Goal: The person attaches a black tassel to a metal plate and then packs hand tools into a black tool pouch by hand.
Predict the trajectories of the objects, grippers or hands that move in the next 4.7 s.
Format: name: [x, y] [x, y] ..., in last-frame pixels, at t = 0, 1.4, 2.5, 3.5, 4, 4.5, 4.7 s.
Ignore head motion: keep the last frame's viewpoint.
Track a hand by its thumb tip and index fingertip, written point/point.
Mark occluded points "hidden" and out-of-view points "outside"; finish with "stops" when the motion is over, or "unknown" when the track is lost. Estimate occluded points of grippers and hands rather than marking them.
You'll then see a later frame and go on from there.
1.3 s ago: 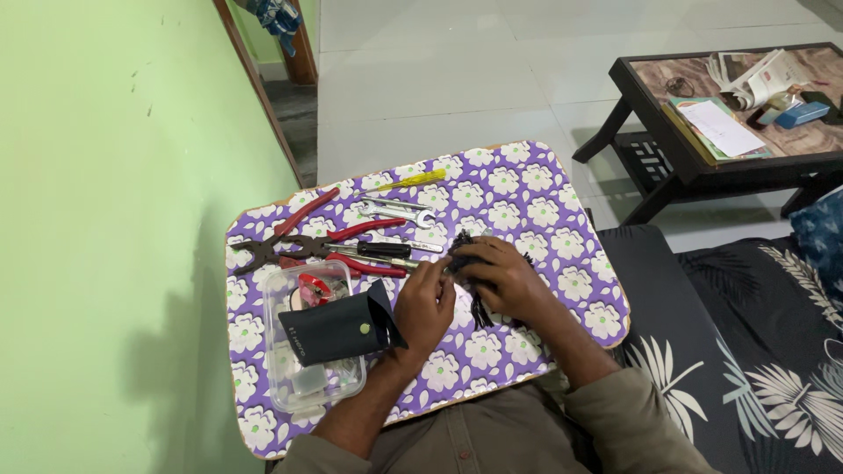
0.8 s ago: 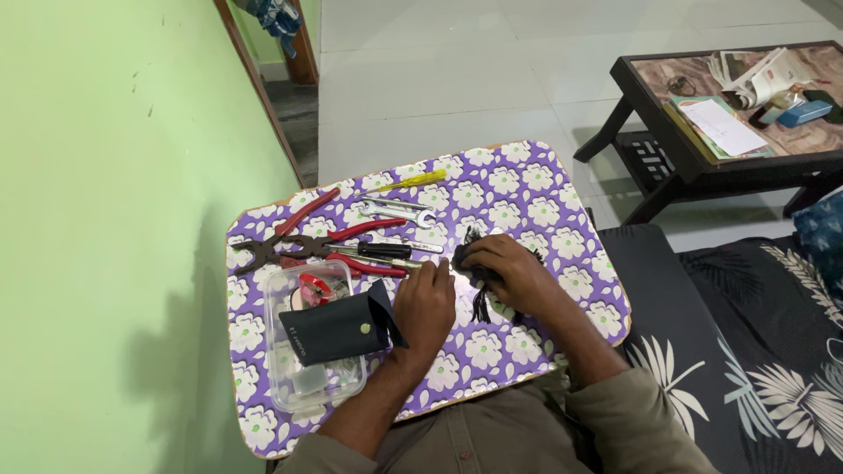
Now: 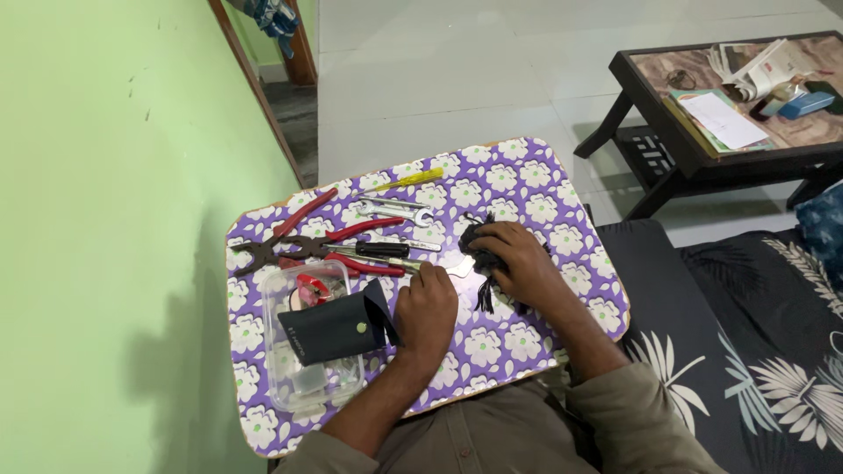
black tassel: [485, 261] [485, 256] [499, 242] stops
flat metal plate: [456, 269] [465, 258] [465, 258] [477, 248] hidden hidden hidden
left hand: [434, 281]/[433, 281] [450, 278]/[444, 264] [455, 271]/[445, 251] [457, 260]/[455, 254] [461, 251]/[454, 247] [462, 248]/[455, 236] [462, 246]/[456, 238]
right hand: [493, 269]/[474, 245] [476, 269]/[471, 246] [506, 251]/[489, 241] stops

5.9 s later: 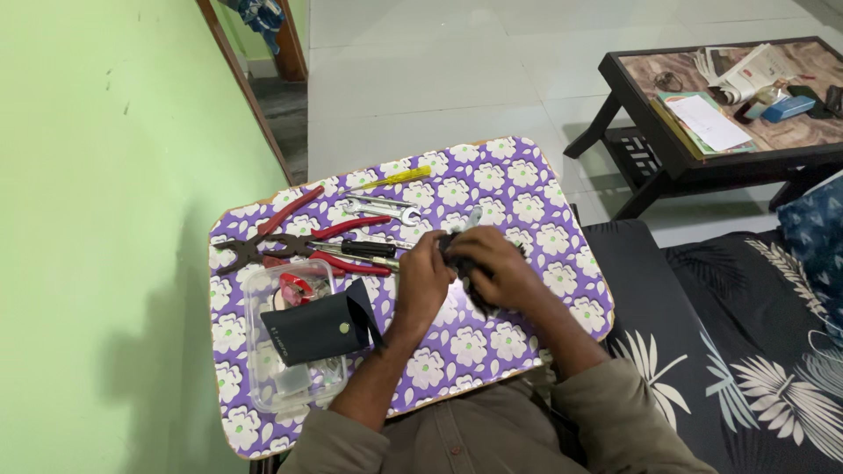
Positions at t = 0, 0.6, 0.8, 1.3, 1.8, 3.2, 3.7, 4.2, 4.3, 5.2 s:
black tassel: [472, 271] [493, 244] [486, 237] [499, 247] stops
flat metal plate: [468, 224] [462, 239] [457, 238] [460, 212] [459, 218] hidden hidden hidden hidden hidden
black tool pouch: [319, 327] [319, 327] [319, 327] [319, 327] [337, 312] [453, 226] [460, 220] [479, 233] [475, 234] hidden
left hand: [438, 245]/[446, 240] [445, 252]/[447, 244] [435, 239]/[440, 230] [461, 348]/[452, 319] [350, 337]/[315, 287] [481, 231]/[439, 204] [477, 236]/[441, 206] [487, 253]/[454, 216] [486, 252]/[452, 214] [481, 238]/[456, 205]
right hand: [474, 270]/[453, 252] [494, 237]/[481, 219] [472, 248]/[473, 207] [466, 208]/[465, 199] [469, 211]/[469, 200] [460, 203]/[466, 192] [482, 175]/[481, 165] [479, 176]/[475, 181] [467, 193]/[463, 192] [398, 256]/[400, 254]

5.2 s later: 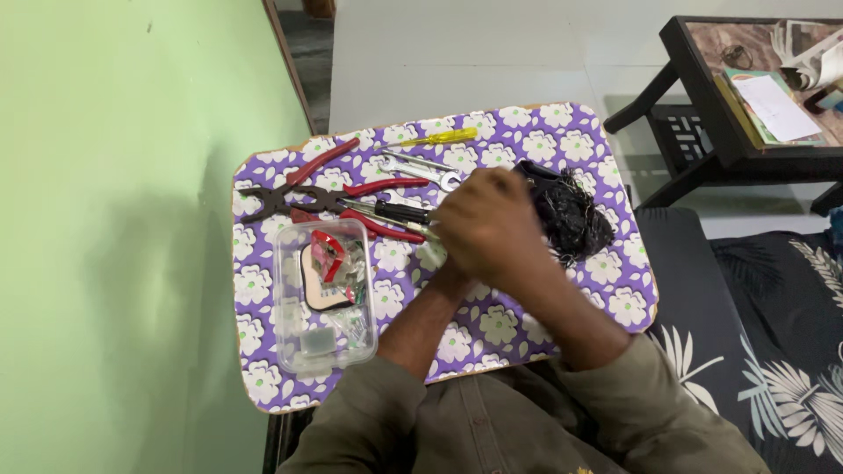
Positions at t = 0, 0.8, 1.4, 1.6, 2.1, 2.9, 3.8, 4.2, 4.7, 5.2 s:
black tool pouch: hidden [520, 196] [511, 202] [511, 203] [506, 204] [510, 203] [508, 206] [507, 207] [506, 214] [507, 215]
hex socket wrench: [398, 222] [407, 217] [617, 141] [583, 154] [543, 187] [543, 190] [541, 195] [541, 197] [541, 208] [543, 213]
black-handled screwdriver: [396, 212] [396, 212] [396, 212] [396, 212] [396, 212] [385, 228] [436, 176] [617, 144] [563, 176] [533, 190]
left hand: [527, 217]/[506, 179] [527, 219]/[504, 184] [524, 220]/[494, 181] [525, 225]/[493, 179] [523, 223]/[491, 178] [524, 221]/[490, 179] [520, 214]/[499, 187] [523, 228]/[492, 184] stops
right hand: [445, 227]/[447, 225] [426, 224]/[437, 209] [665, 117]/[687, 84] [609, 127]/[621, 106] [543, 193]/[548, 187] [415, 241]/[408, 227] [457, 190]/[455, 162] [654, 130]/[689, 112] [580, 162]/[595, 147] [541, 197]/[549, 180]

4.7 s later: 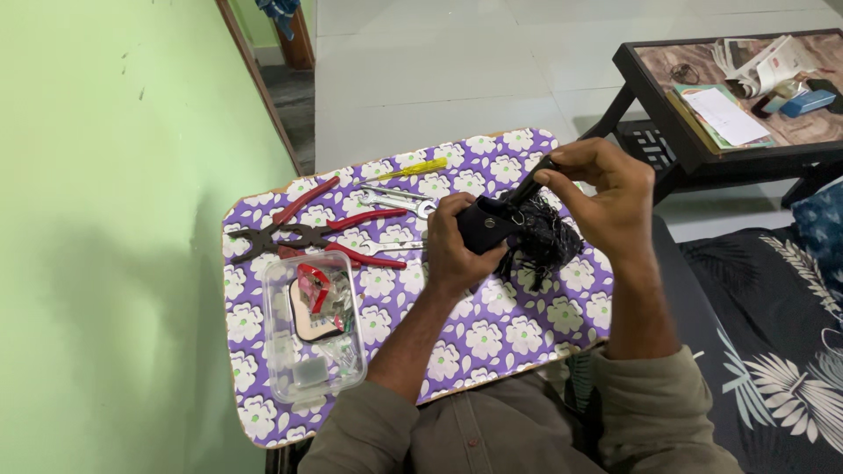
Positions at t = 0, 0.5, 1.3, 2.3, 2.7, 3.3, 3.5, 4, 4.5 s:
black tool pouch: [483, 225] [485, 226] [479, 216] [485, 219] [485, 221] [484, 221] [476, 220] [453, 219] [452, 224]
hex socket wrench: [516, 217] [518, 222] [507, 213] [513, 206] [513, 210] [513, 212] [501, 208] [476, 214] [478, 218]
black-handled screwdriver: [529, 186] [503, 201] hidden hidden hidden hidden hidden hidden hidden
silver open-end wrench: [394, 245] [394, 245] [394, 245] hidden hidden hidden [369, 179] [541, 167] [481, 200]
left hand: [503, 242]/[469, 202] [498, 239]/[468, 203] [499, 233]/[461, 195] [502, 239]/[461, 199] [501, 242]/[463, 204] [499, 241]/[464, 203] [494, 233]/[466, 195] [472, 232]/[440, 192] [469, 235]/[436, 197]
right hand: [543, 172]/[555, 157] [512, 207]/[517, 190] [515, 228]/[509, 209] [386, 245]/[379, 237] [391, 246]/[388, 237] [360, 221]/[364, 215] [385, 197]/[387, 186] [544, 173]/[553, 152] [495, 181]/[486, 148]

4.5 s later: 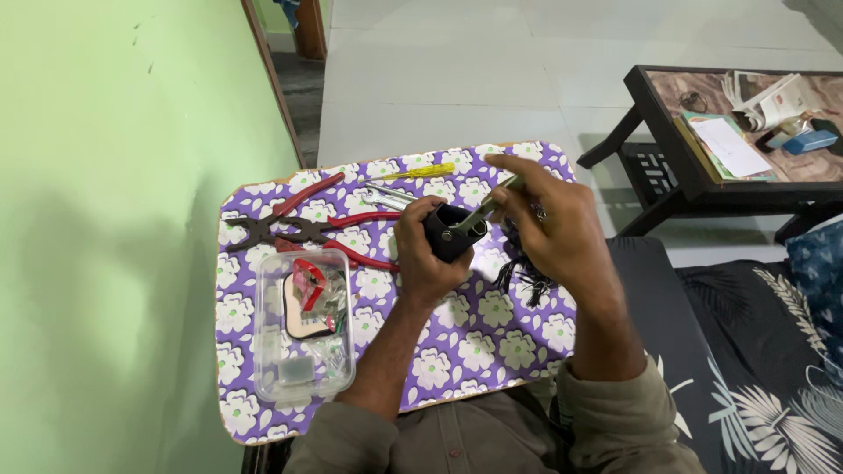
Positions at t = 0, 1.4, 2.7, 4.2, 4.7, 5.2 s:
black tool pouch: [452, 232] [389, 232] [425, 236] [446, 236] stops
hex socket wrench: [478, 228] [396, 233] [434, 240] [471, 233] [468, 235] [460, 231]
slim silver wrench: [390, 191] [390, 191] [396, 198] [499, 215] hidden hidden
left hand: [468, 244]/[437, 204] [416, 236]/[378, 211] [444, 246]/[413, 209] [468, 246]/[435, 209] [464, 248]/[433, 209] [462, 243]/[423, 213]
right hand: [498, 192]/[491, 159] [422, 234]/[424, 208] [423, 200]/[425, 196] [506, 196]/[512, 178] [479, 244]/[472, 234] [481, 181]/[470, 176]

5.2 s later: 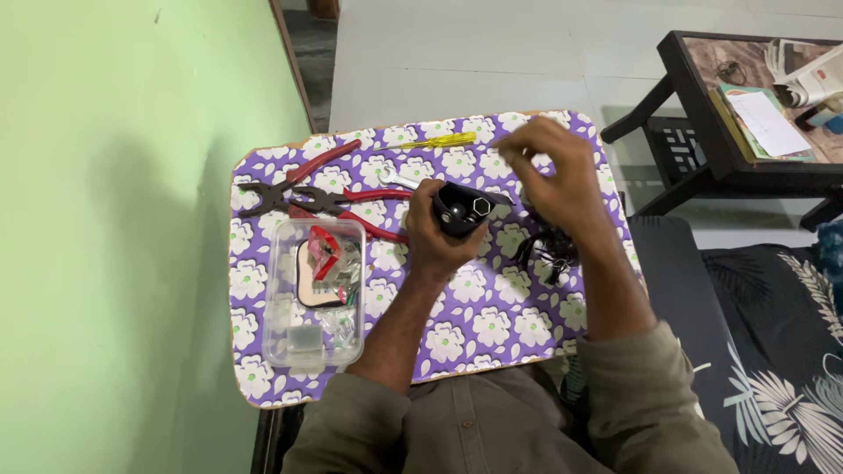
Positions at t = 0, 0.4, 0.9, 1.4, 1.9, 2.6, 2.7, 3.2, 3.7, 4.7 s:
wide silver open-end wrench: [404, 182] [404, 182] [404, 182] [404, 182] [404, 182] [404, 182] [423, 171] [514, 134] [509, 186] [513, 177]
yellow screwdriver: [443, 141] [437, 146] [580, 114] [575, 166] [509, 180] [460, 191] [466, 191] [471, 194] [478, 196] [482, 197]
left hand: [483, 218]/[444, 185] [482, 221]/[447, 189] [480, 221]/[447, 185] [486, 224]/[455, 187] [490, 223]/[463, 188] [478, 213]/[439, 180] [479, 213]/[442, 181] [479, 218]/[446, 181] [484, 217]/[455, 186] [486, 220]/[457, 186]
right hand: [507, 153]/[497, 147] [465, 147]/[460, 135] [604, 109]/[601, 102] [590, 149]/[592, 131] [492, 205]/[496, 192] [459, 205]/[453, 192] [465, 205]/[460, 190] [545, 132]/[542, 123] [531, 182]/[527, 177] [550, 162]/[551, 157]

